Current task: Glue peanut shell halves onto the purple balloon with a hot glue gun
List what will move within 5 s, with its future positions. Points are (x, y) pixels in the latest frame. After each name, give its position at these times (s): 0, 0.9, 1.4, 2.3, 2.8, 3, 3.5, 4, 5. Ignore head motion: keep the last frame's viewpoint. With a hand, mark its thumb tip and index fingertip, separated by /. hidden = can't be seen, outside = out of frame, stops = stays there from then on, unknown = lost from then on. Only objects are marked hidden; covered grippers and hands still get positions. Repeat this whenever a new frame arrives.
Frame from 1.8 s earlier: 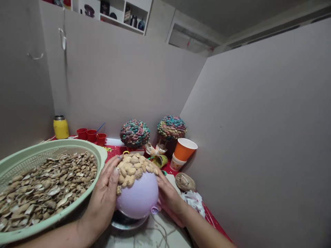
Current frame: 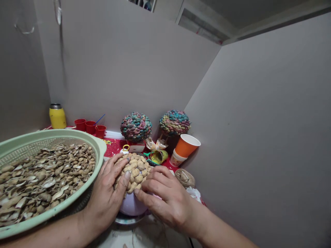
pink hot glue gun: (172, 211) (172, 211) (172, 211) (172, 211) (172, 211) (172, 211) (172, 211) (172, 211) (173, 196)
left hand: (126, 173)/(130, 161) (125, 173)/(130, 161) (126, 173)/(130, 161) (126, 175)/(130, 162) (126, 175)/(130, 162) (126, 175)/(130, 162) (126, 175)/(130, 161) (121, 168)/(121, 152) (123, 185)/(122, 161)
right hand: (143, 194)/(136, 196) (148, 205)/(139, 202) (148, 203)/(139, 200) (150, 201)/(139, 196) (150, 203)/(137, 197) (150, 203)/(137, 196) (149, 205)/(139, 198) (168, 195)/(164, 186) (174, 199)/(173, 187)

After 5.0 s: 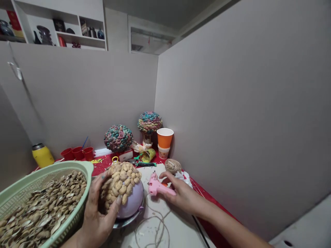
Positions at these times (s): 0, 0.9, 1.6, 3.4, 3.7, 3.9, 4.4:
pink hot glue gun: (159, 188) (170, 175) (171, 179) hidden (171, 185) (170, 186) (167, 186)
left hand: (114, 196)/(104, 176) (113, 195)/(109, 177) (109, 195)/(107, 178) (73, 226)/(69, 241) outside (90, 240)/(94, 247) unknown
right hand: (162, 191)/(160, 181) (161, 179)/(161, 185) (162, 183)/(161, 192) unknown

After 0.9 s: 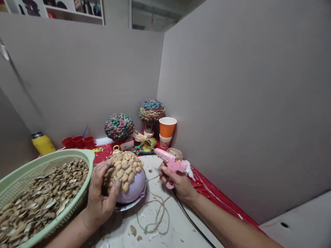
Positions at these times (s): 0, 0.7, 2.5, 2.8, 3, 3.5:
pink hot glue gun: (172, 163) (173, 167) hidden (172, 173) (172, 173) (168, 173)
left hand: (115, 182)/(110, 165) (111, 182)/(108, 166) (76, 211)/(73, 224) (90, 233)/outside (93, 222)/(97, 228) unknown

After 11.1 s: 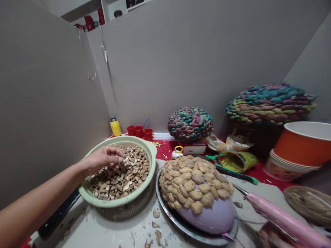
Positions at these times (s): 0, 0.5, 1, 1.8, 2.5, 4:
peanut shell half: (124, 161) (127, 168) (145, 184) (199, 183) (197, 184) (202, 184)
left hand: (125, 160)/(123, 158) (126, 171)/(125, 164) (148, 190)/(141, 179) (196, 185)/(199, 190) (194, 188)/(197, 191) (195, 185)/(202, 192)

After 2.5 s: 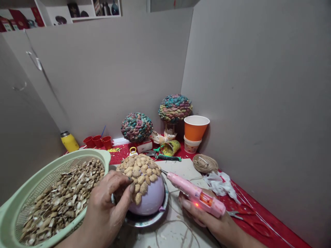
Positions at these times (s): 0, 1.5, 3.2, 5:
pink hot glue gun: (195, 194) (196, 195) outside hidden
peanut shell half: (131, 182) (134, 181) outside (163, 225)
left hand: (130, 186)/(131, 188) (130, 183)/(133, 187) outside (164, 221)/(161, 222)
right hand: (181, 203)/(183, 204) (184, 200)/(185, 205) outside unknown

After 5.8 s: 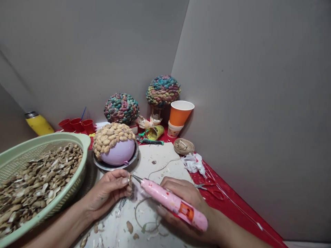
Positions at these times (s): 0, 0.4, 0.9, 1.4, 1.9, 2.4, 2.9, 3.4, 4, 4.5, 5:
right hand: (158, 207)/(165, 209) (154, 204)/(166, 208) (153, 203)/(166, 206) (153, 203)/(166, 206) (155, 201)/(167, 207) (154, 200)/(164, 204) (154, 201)/(165, 205) stops

